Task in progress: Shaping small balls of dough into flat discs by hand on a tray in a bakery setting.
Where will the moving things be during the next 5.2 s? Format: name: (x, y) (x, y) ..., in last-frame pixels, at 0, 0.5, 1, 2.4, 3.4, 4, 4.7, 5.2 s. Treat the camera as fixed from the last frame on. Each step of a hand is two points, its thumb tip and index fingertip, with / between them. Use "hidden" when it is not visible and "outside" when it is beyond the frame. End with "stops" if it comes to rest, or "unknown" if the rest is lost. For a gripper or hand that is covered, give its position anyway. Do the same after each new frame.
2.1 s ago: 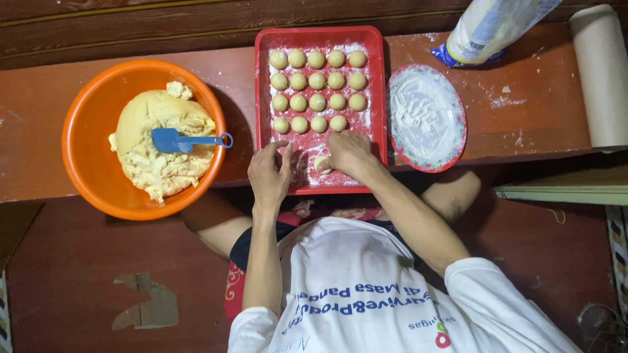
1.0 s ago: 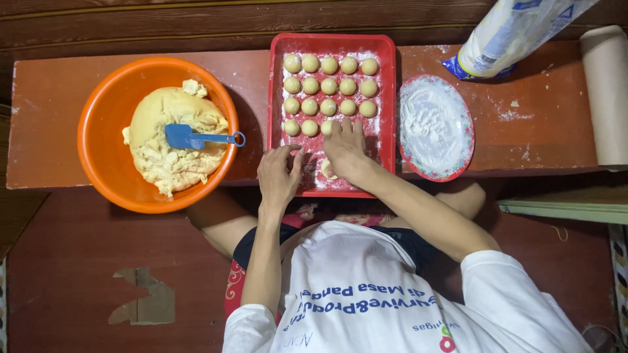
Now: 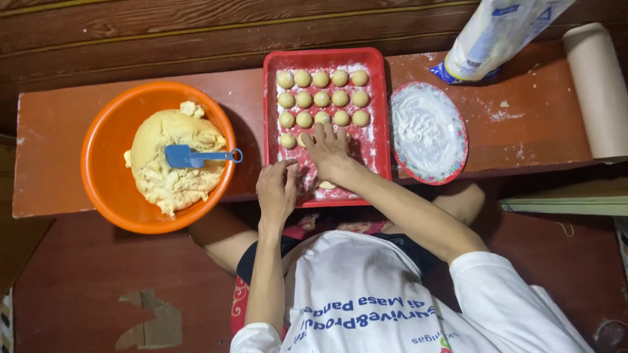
flattened piece of pale yellow dough: (328, 181) (325, 179) (319, 179) (320, 175) (321, 177) (320, 170) (324, 173) (317, 173)
left hand: (296, 165)/(297, 163) (301, 167)/(296, 166) (306, 170)/(302, 167) (311, 180)/(314, 176) (302, 177)/(302, 172) (316, 181)/(311, 170) (325, 185)/(322, 173) (321, 177)/(318, 168)
right hand: (321, 179)/(309, 140) (328, 175)/(321, 125) (346, 135)/(358, 117) (339, 169)/(337, 163) (338, 178)/(330, 174) (334, 176)/(331, 163) (325, 171)/(327, 163) (322, 172)/(320, 161)

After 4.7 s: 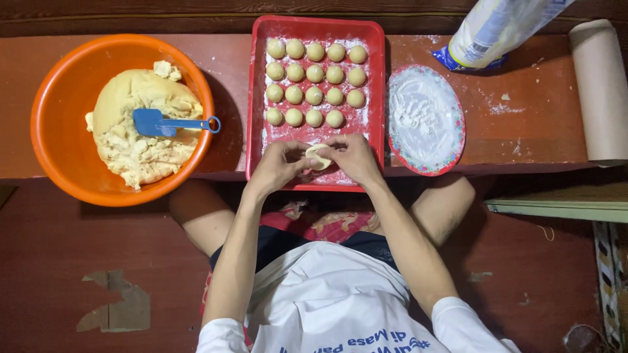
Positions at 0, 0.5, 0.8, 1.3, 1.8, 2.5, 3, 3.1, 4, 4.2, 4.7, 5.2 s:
flattened piece of pale yellow dough: (318, 156) (311, 156) (305, 151) (310, 146) (307, 147) (308, 146) (310, 150) stops
left hand: (318, 168)/(316, 156) (315, 160)/(313, 150) (309, 149)/(306, 142) (316, 158)/(314, 147) (308, 156)/(305, 149) (315, 161)/(307, 149) (313, 162)/(309, 149) (318, 167)/(312, 151) (310, 154)/(306, 149) (318, 162)/(311, 147) (315, 154)/(311, 150) (307, 153)/(309, 154)
right hand: (319, 154)/(322, 146) (315, 155)/(315, 142) (312, 158)/(311, 142) (315, 152)/(313, 139) (314, 159)/(313, 134) (315, 154)/(312, 137) (316, 146)/(311, 134) (316, 147)/(313, 134) (318, 155)/(316, 145) stops

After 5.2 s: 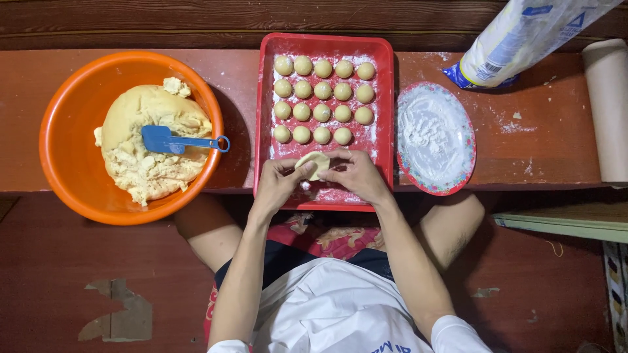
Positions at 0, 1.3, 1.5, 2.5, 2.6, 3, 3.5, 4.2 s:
left hand: (312, 167)/(313, 169) (318, 178)/(317, 168) (314, 172)/(314, 170) (312, 165)/(307, 166) (310, 162)/(308, 164) (319, 171)/(314, 165) (310, 164)/(310, 161) (320, 179)/(316, 166)
right hand: (319, 177)/(320, 157) (321, 170)/(321, 159) (323, 167)/(321, 156) (319, 156)/(319, 152) (321, 149)/(320, 151) (316, 161)/(316, 152) stops

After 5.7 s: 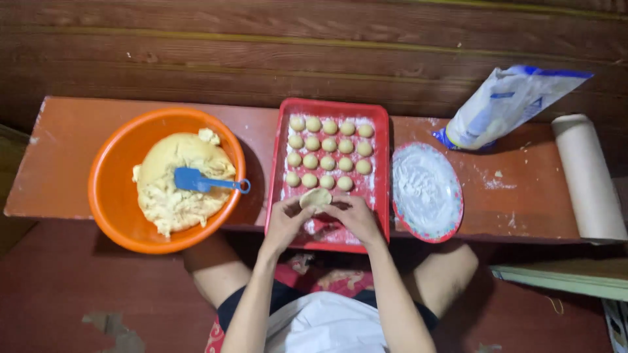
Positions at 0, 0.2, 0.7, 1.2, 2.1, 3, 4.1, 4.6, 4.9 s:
flattened piece of pale yellow dough: (316, 200) (318, 203) (321, 203) (315, 211) (320, 205) (310, 205) (325, 196) (315, 211) (307, 222)
left hand: (316, 211)/(314, 202) (320, 213)/(315, 207) (318, 207)/(319, 209) (301, 201)/(306, 198) (312, 204)/(311, 205) (306, 200)/(309, 198) (289, 189)/(308, 191) (322, 210)/(327, 192) (293, 202)/(293, 193)
right hand: (322, 210)/(323, 202) (329, 201)/(329, 191) (328, 199)/(326, 188) (323, 208)/(322, 196) (331, 197)/(330, 191) (318, 217)/(318, 208) (325, 203)/(323, 198) (316, 212)/(321, 185) (335, 216)/(332, 204)

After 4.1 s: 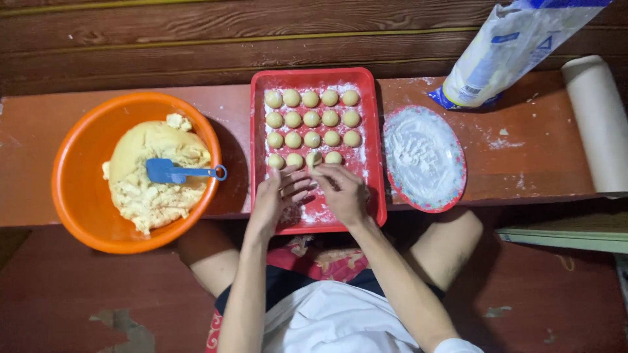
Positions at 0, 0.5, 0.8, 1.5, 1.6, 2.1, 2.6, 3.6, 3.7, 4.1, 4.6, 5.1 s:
flattened piece of pale yellow dough: (312, 169) (302, 186) (295, 199) (296, 195) (295, 194) (297, 193) (301, 198) (321, 171) (318, 170) stops
left hand: (273, 164)/(296, 166) (311, 184)/(315, 165) (278, 178)/(278, 169) (271, 173)/(276, 171) (269, 172)/(274, 172) (277, 174)/(279, 172) (305, 197)/(300, 182) (317, 173)/(307, 154) (315, 172)/(303, 153) (308, 166)/(301, 152) (309, 164)/(306, 157) (312, 165)/(305, 161)
right hand: (314, 177)/(311, 171) (305, 187)/(309, 158) (326, 190)/(323, 177) (300, 203)/(297, 156) (296, 200)/(299, 151) (310, 196)/(305, 153) (344, 198)/(358, 199) (329, 166)/(328, 155) (324, 161)/(323, 154) (324, 157)/(324, 152) (321, 164)/(324, 153) (323, 160)/(319, 155)

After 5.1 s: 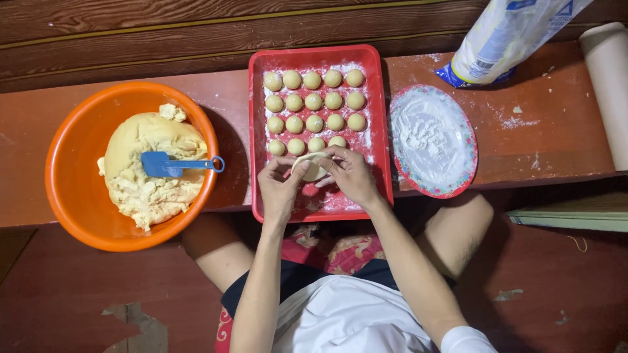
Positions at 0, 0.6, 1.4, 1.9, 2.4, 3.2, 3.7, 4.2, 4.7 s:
left hand: (308, 164)/(300, 160) (305, 164)/(306, 162) (314, 167)/(310, 164) (316, 169)/(312, 163) (315, 168)/(311, 162) (317, 173)/(308, 157) (308, 165)/(306, 161) stops
right hand: (320, 158)/(315, 152) (315, 170)/(319, 149) (319, 162)/(316, 155) (322, 163)/(320, 156) (317, 169)/(317, 151) (322, 162)/(320, 155) (316, 172)/(318, 163) (318, 177)/(321, 158) (319, 179)/(323, 158)

